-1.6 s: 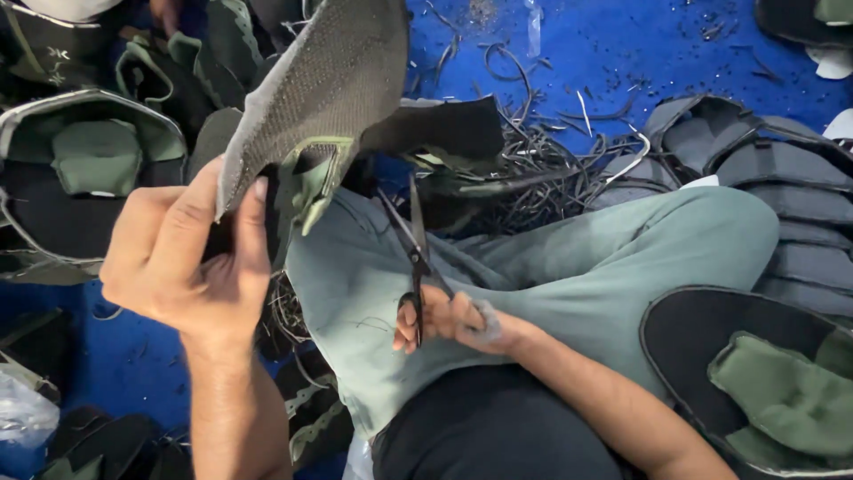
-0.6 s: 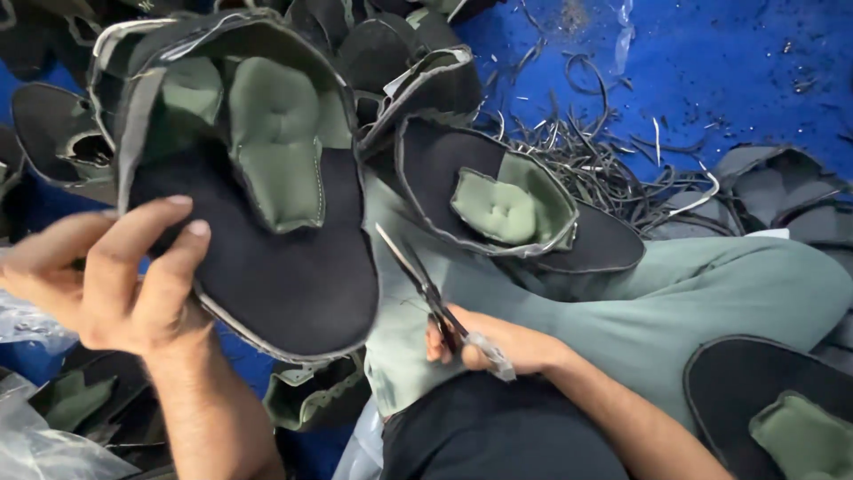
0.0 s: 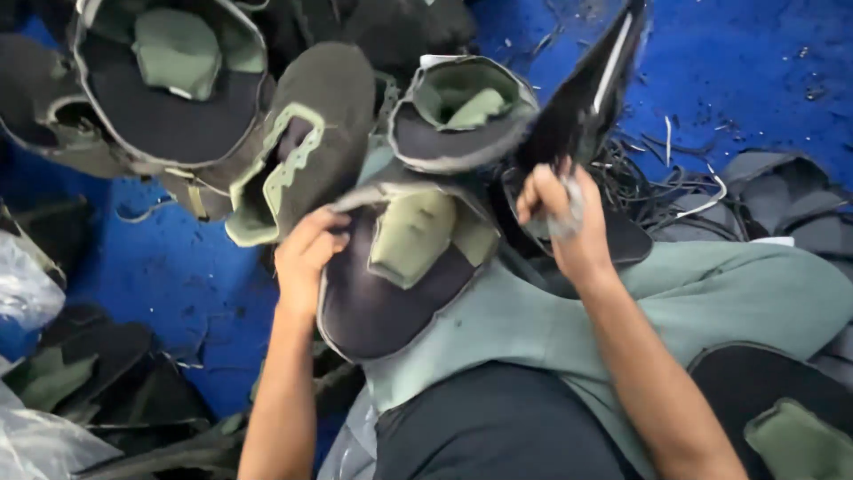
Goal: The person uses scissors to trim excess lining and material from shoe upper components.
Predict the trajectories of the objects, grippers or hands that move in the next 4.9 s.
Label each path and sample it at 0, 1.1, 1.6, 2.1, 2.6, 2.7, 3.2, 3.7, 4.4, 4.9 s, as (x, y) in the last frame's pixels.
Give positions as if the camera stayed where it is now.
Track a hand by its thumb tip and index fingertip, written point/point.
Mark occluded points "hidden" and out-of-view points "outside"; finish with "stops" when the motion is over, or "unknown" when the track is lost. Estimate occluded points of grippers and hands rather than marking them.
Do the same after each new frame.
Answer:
black-handled scissors: (566, 200) (492, 258) (483, 278) (499, 269) (472, 279) (468, 276) (469, 278) (451, 262) (486, 319) (501, 281)
dark olive shoe upper with green lining: (404, 260) (429, 195) (428, 198) (434, 200) (436, 199) (437, 197) (434, 198) (441, 197) (426, 206) (430, 196)
dark olive shoe upper with green lining: (584, 100) (561, 104) stops
left hand: (341, 247)/(343, 241) (431, 244)/(438, 225) (398, 205)/(396, 205) (425, 248)/(440, 239) (408, 216)/(409, 212) (411, 216)/(410, 214) (391, 207)/(388, 209) (384, 200)/(379, 204) (361, 245)/(346, 226) (364, 296)/(382, 261)
right hand: (536, 177)/(537, 190) (510, 315)/(502, 327) (523, 325)/(511, 343) (548, 314)/(518, 335) (540, 316)/(513, 341) (522, 313)/(511, 337) (517, 318)/(507, 336) (515, 294)/(481, 318) (544, 365)/(511, 365) (565, 334)/(524, 350)

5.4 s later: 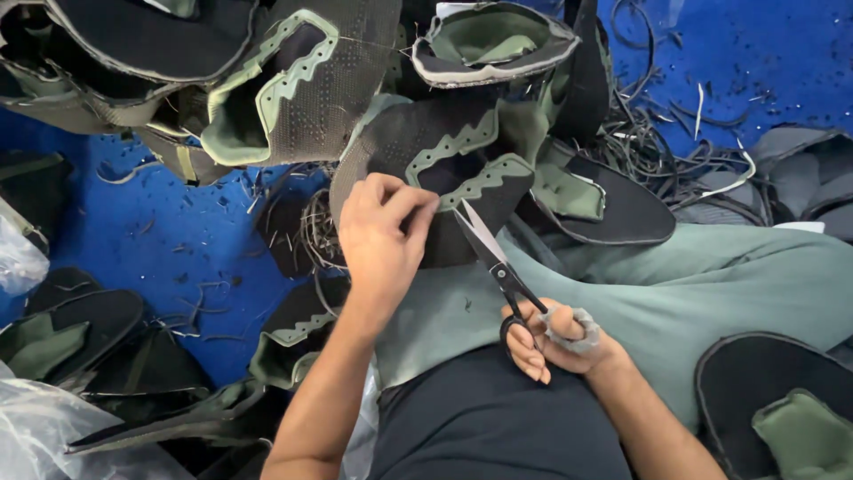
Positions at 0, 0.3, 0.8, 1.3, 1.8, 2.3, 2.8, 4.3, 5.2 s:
black-handled scissors: (501, 273) (480, 263) (473, 256) (472, 258) (494, 259) (570, 278) (491, 276) (486, 279) (478, 259)
dark olive shoe upper with green lining: (433, 180) (436, 175) (437, 174) (438, 176) (437, 180) (391, 197) (421, 179) (439, 167) (422, 188)
left hand: (439, 212)/(434, 200) (420, 195)/(413, 198) (413, 201)/(407, 204) (399, 170)/(398, 167) (342, 187)/(320, 177) (337, 375)/(356, 346) (415, 285)/(399, 250) (394, 256)/(383, 205) (310, 203)/(314, 200)
right hand: (550, 321)/(531, 340) (532, 305)/(519, 325) (513, 303)/(513, 318) (536, 292)/(507, 325) (537, 323)/(520, 326) (606, 350)/(552, 344) (534, 356)/(515, 341) (494, 343)/(536, 316) (470, 304)/(489, 310)

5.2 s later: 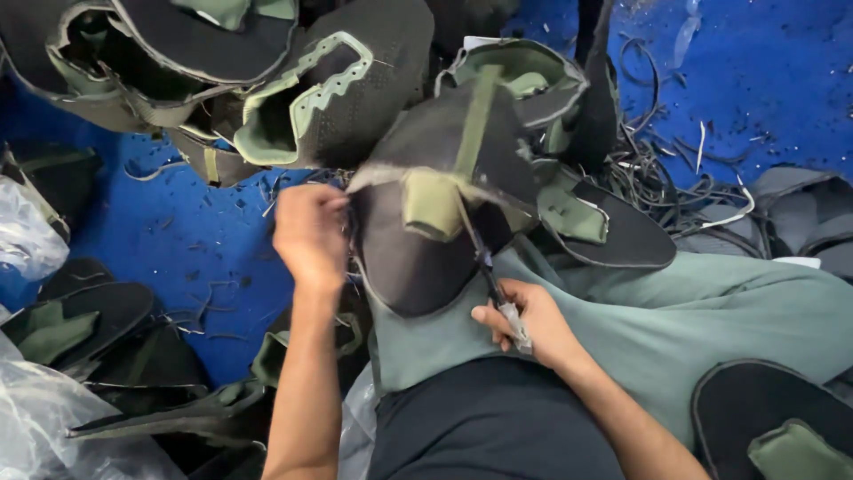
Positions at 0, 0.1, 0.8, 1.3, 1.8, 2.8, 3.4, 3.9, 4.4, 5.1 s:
black-handled scissors: (485, 267) (478, 265) (473, 257) (404, 263) (400, 248) (573, 235) (580, 221) (590, 183) (748, 195) (624, 256)
dark olive shoe upper with green lining: (437, 193) (428, 195) (442, 195) (445, 193) (446, 191) (436, 202) (415, 168) (440, 176) (602, 186) (683, 180)
left hand: (329, 200)/(334, 197) (284, 205)/(289, 203) (353, 185)/(348, 184) (321, 197)/(320, 199) (321, 206)/(322, 208) (380, 185)/(328, 147) (417, 282)/(414, 264) (370, 234)/(321, 184) (374, 209)/(366, 196) (771, 160)/(818, 88)
right hand: (475, 310)/(493, 318) (474, 318)/(493, 321) (468, 312)/(484, 317) (450, 316)/(448, 329) (446, 319)/(416, 318) (566, 319)/(533, 296) (524, 275)/(520, 253) (511, 238)/(510, 203) (699, 245)/(671, 207) (624, 243)/(611, 241)

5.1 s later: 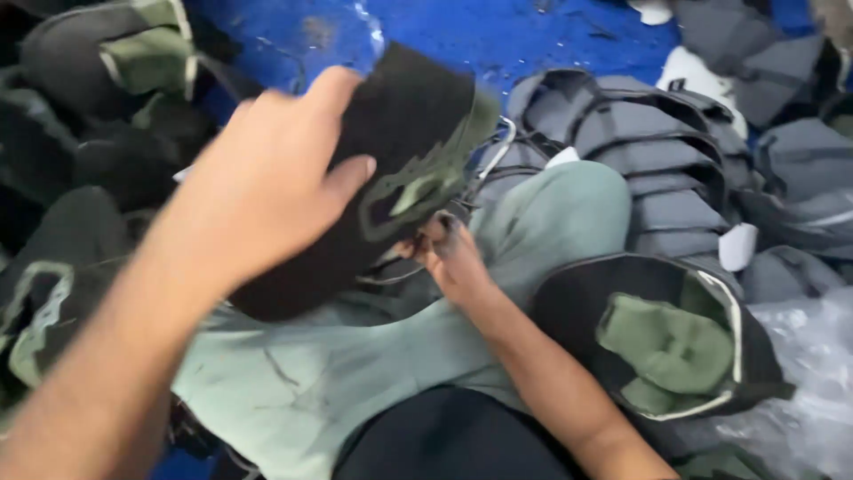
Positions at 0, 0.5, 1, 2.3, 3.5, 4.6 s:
black-handled scissors: (446, 229) (457, 198) (433, 186) (332, 215) (302, 320) (299, 334)
dark olive shoe upper with green lining: (380, 180) hidden hidden outside hidden hidden
dark olive shoe upper with green lining: (310, 126) (310, 126) (310, 126) (264, 132) (160, 297) (179, 295)
left hand: (367, 158)/(351, 85) (419, 69)/(393, 9) (292, 132)/(283, 60) (181, 156)/(186, 158) (188, 366)/(132, 357) (189, 345)/(191, 352)
right hand: (440, 220)/(428, 225) (435, 203)/(429, 213) (413, 218)/(406, 234) (379, 220)/(362, 266) (347, 376)/(358, 369) (353, 349)/(370, 366)

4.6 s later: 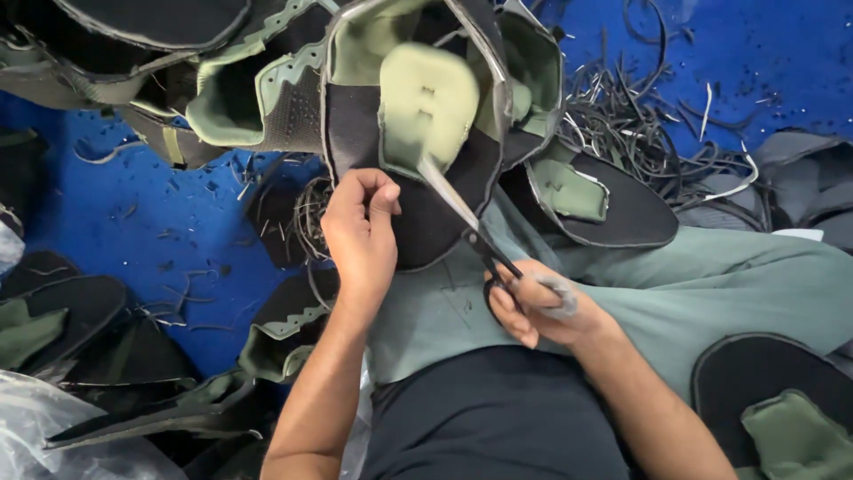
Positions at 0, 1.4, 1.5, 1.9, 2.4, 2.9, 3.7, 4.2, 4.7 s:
black-handled scissors: (475, 237) (476, 255) (527, 279) (518, 268) (457, 260) (464, 251) (457, 242) (434, 241) (459, 232)
dark olive shoe upper with green lining: (416, 133) (423, 133) (390, 126) (395, 134) (399, 136) (404, 132) (402, 132) (401, 134) (398, 143)
left hand: (390, 182)/(387, 190) (349, 210)/(332, 188) (316, 225)/(309, 199) (395, 268)/(399, 260) (370, 199)/(360, 196) (377, 202)/(367, 199) (348, 201)/(339, 200) (333, 188)/(328, 185) (299, 203)/(287, 182)
right hand: (535, 284)/(510, 305) (525, 315)/(497, 315) (568, 344)/(524, 328) (551, 336)/(519, 325) (513, 309)/(495, 318) (525, 303)/(506, 309) (503, 299)/(504, 296) (497, 283)/(483, 301) (517, 292)/(484, 302)

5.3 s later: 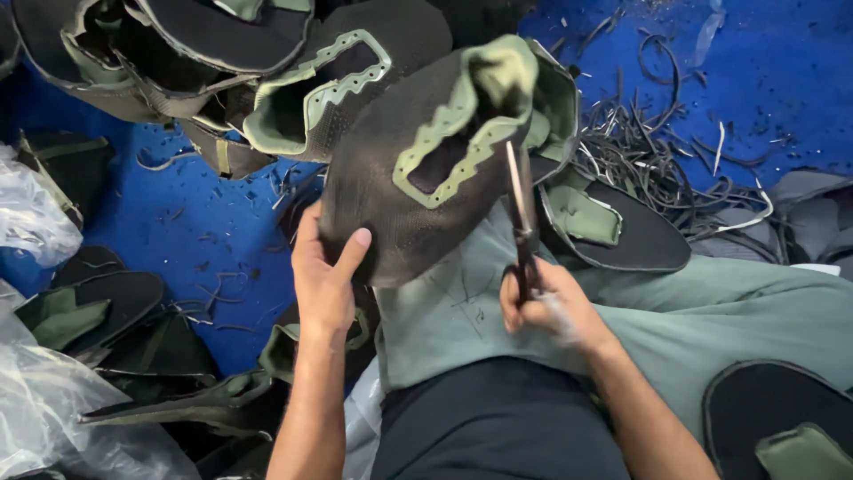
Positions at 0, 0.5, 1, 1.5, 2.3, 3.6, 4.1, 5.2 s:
black-handled scissors: (525, 240) (566, 195) (549, 177) (549, 164) (569, 213) (631, 189) (509, 207) (502, 253)
dark olive shoe upper with green lining: (426, 160) (431, 179) (417, 174) (443, 175) (449, 169) hidden hidden hidden
dark olive shoe upper with white tag: (550, 117) (550, 117) (550, 117) (550, 117) (550, 117) (497, 90) outside (462, 186)
left hand: (371, 232)/(347, 199) (381, 287)/(421, 259) (442, 238)/(406, 170) (425, 252)/(419, 245) (369, 186)/(363, 149) (489, 131)/(507, 100) outside (383, 198)/(376, 175)
right hand: (520, 314)/(515, 301) (515, 246)/(524, 240) (495, 237)/(508, 221) (492, 215)/(500, 186) (525, 249)/(546, 237) (594, 216)/(582, 226) (598, 237)/(484, 292) (501, 312)/(510, 314)

